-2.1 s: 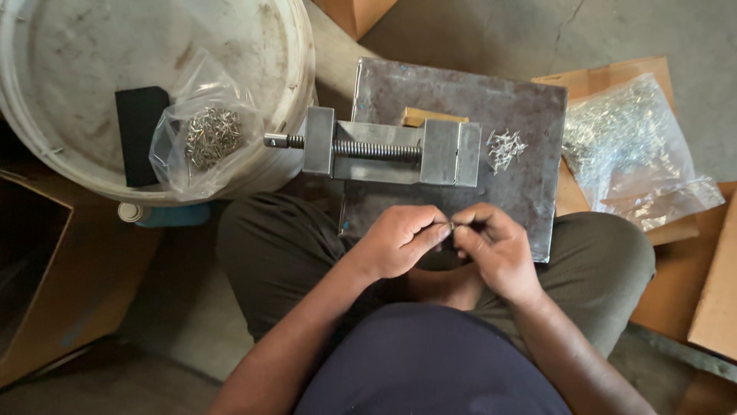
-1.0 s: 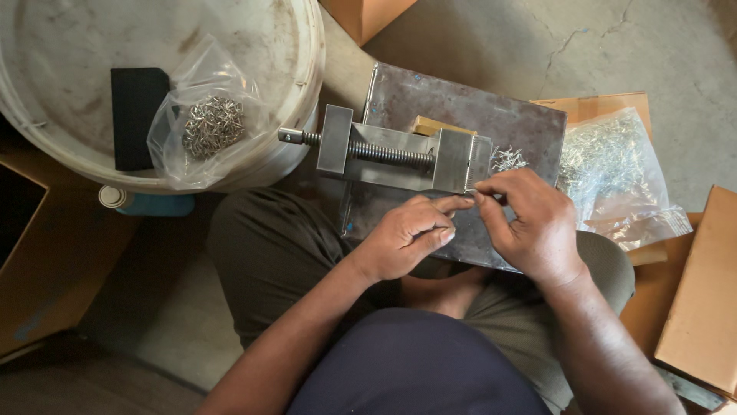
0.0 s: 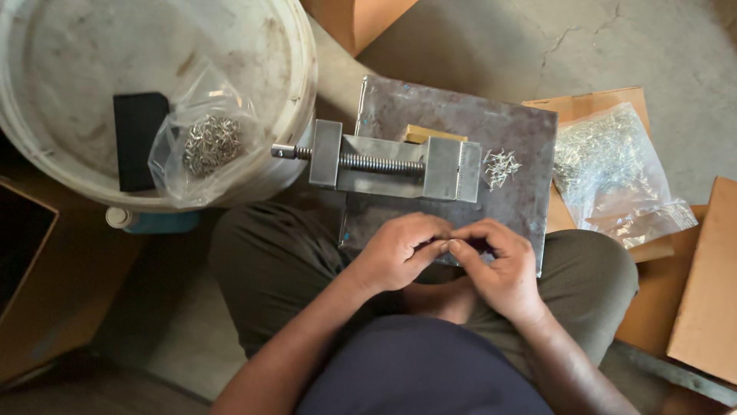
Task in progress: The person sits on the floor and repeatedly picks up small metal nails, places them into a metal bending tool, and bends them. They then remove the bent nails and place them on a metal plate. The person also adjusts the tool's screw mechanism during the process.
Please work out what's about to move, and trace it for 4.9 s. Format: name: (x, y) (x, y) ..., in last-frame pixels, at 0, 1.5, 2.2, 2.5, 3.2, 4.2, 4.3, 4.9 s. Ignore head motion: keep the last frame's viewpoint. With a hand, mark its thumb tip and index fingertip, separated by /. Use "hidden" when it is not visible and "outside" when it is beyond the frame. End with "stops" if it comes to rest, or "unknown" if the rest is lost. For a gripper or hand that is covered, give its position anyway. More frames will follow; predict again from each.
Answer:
steel screw vise: (391, 165) (377, 174) (384, 173) (390, 170) (395, 162) stops
small metal nail: (448, 237) (500, 207) (499, 207) (488, 182) (472, 164) stops
left hand: (448, 247)/(450, 237) (273, 146)/(282, 141) (276, 139)/(295, 133) (282, 140)/(303, 158) (283, 143)/(302, 165) (295, 149)/(306, 172) (297, 156)/(303, 165) (292, 168)/(289, 162)
right hand: (455, 243)/(458, 235) (505, 213)/(508, 206) (508, 211)/(509, 204) (503, 187)/(508, 179) (483, 167)/(488, 160) (478, 166)/(477, 160) (477, 167)/(476, 158) (489, 180)/(478, 167)

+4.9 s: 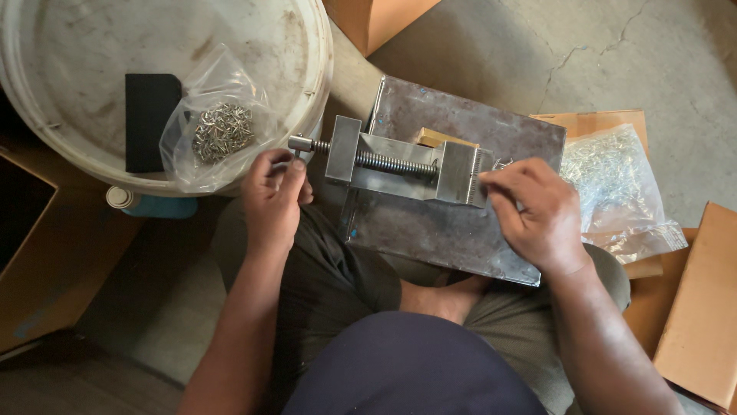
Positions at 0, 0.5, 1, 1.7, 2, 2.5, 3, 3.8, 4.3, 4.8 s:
steel screw vise: (402, 164) (403, 167) (404, 166) (402, 168) (394, 170) (413, 175) (392, 188) (421, 182) (401, 172) (397, 166)
left hand: (299, 162)/(296, 156) (298, 164)/(294, 158) (298, 166)/(296, 161) (293, 181)/(295, 178) (283, 172)/(288, 172) (290, 125)/(297, 137) (311, 127)/(292, 154) (316, 121)/(301, 141) (297, 118)/(284, 141) (284, 125)/(272, 146)
right hand: (494, 190)/(484, 176) (489, 189)/(479, 177) (490, 189)/(481, 175) (509, 201)/(509, 191) (505, 203)/(508, 195) (505, 212)/(505, 201) (443, 247)/(468, 150) (433, 207)/(440, 141) (415, 197)/(421, 142) (414, 195)/(420, 129)

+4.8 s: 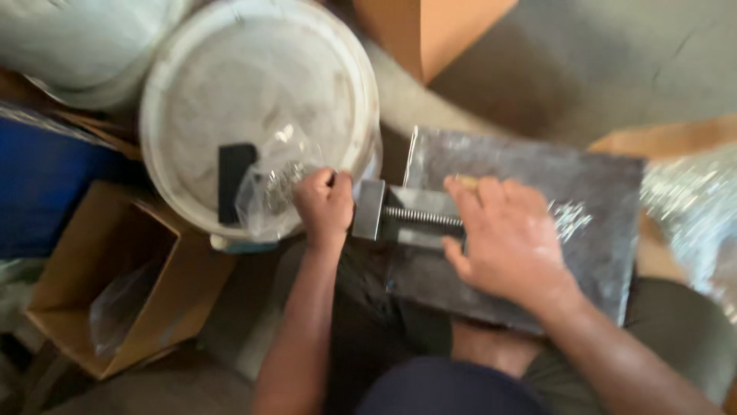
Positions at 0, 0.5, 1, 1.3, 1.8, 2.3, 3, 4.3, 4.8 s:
steel screw vise: (428, 217) (469, 238) (455, 228) (455, 219) (453, 210) stops
brass bar: (468, 182) (473, 187) (476, 172) (572, 140) hidden hidden hidden (556, 183) (559, 179)
left hand: (342, 177)/(332, 195) (503, 295)/(452, 220) (490, 274)/(469, 201) (485, 260)/(474, 200) (483, 254)/(471, 194) stops
right hand: (446, 244)/(450, 180) (495, 187)/(491, 154) (482, 189)/(468, 161) (570, 132)/(581, 109) (627, 231)/(589, 258) (578, 241)/(558, 267) (567, 197)/(549, 231) (598, 119)/(568, 172) (632, 115)/(577, 160)

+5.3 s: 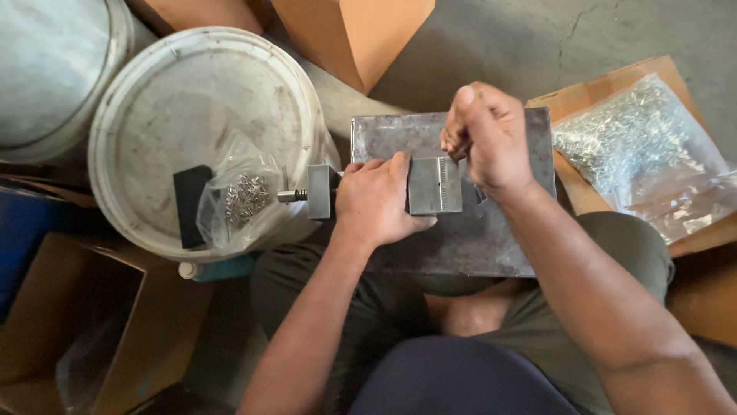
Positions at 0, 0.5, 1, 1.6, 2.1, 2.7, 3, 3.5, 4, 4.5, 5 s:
brass bar: (458, 148) (465, 165) (492, 144) (477, 157) (387, 124) (395, 143) stops
left hand: (427, 220)/(404, 160) (431, 223)/(404, 165) (430, 224)/(405, 162) (430, 220)/(405, 160) (435, 219)/(405, 157) (230, 183)/(231, 167) (256, 146)/(268, 128) (281, 143)/(274, 142) (273, 190)/(271, 185) (278, 195)/(277, 183) (269, 189)/(263, 173)
right hand: (466, 88)/(465, 126) (463, 131)/(460, 166) (526, 73)/(499, 125) (496, 89)/(479, 126) (391, 138)/(390, 125) (393, 231)/(402, 152) (392, 217)/(396, 151) (391, 207)/(394, 147) (393, 210)/(397, 147) (392, 209)/(396, 149) (387, 211)/(392, 152)

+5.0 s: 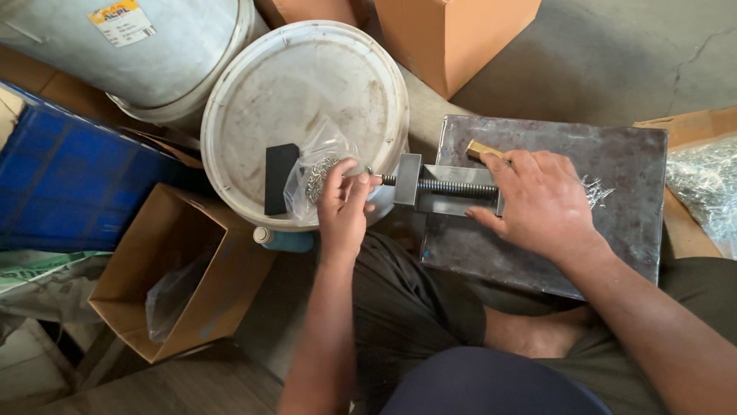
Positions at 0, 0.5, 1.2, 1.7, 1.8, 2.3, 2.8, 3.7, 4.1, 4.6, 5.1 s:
steel screw vise: (463, 188) (462, 189) (459, 189) (451, 181) (448, 181) (457, 194) stops
bunch of bent nails: hidden hidden hidden (504, 235) (508, 240) (507, 233) (497, 252) hidden hidden hidden hidden
left hand: (363, 176)/(359, 162) (375, 173)/(371, 155) (473, 235)/(500, 239) (494, 215)/(526, 219) (494, 216)/(528, 220) (497, 212)/(525, 216) (498, 228)/(512, 239) (305, 144)/(310, 155) (303, 211)/(306, 208) (429, 267)/(433, 267) (494, 272)/(484, 268)
right hand: (474, 212)/(488, 155) (472, 212)/(485, 156) (514, 236)/(528, 157) (514, 234)/(519, 165) (510, 241)/(515, 173) (541, 260)/(567, 214) (589, 266)/(592, 246) (575, 251)/(579, 238) (610, 231)/(604, 221) (569, 239)/(570, 225) (592, 232)/(590, 224)

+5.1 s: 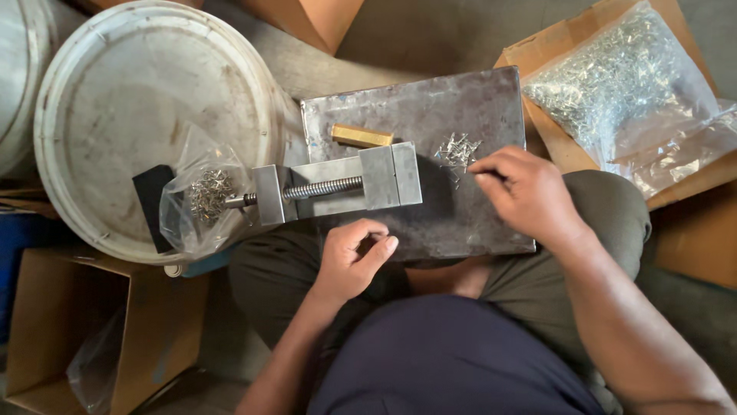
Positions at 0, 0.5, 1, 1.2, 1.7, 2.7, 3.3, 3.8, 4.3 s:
small metal nail: (466, 172) (459, 181) (443, 222) (441, 228) (430, 227) (407, 163) hidden hidden hidden
small metal nail: hidden hidden hidden hidden hidden (418, 210) (414, 222) (409, 159) (410, 155)
left hand: (394, 242)/(387, 238) (412, 240)/(405, 234) (438, 230)/(438, 243) (436, 229)/(441, 242) (424, 227)/(433, 240) (408, 213)/(416, 227) (412, 221)/(424, 234) (410, 222)/(419, 225) (412, 222)/(421, 224)
right hand: (479, 178)/(478, 170) (461, 190)/(469, 188) (451, 230)/(453, 219) (446, 239)/(448, 229) (436, 235)/(442, 221) (415, 167)/(414, 159) (415, 229)/(415, 220) (420, 159)/(417, 152) (422, 163)/(420, 152)

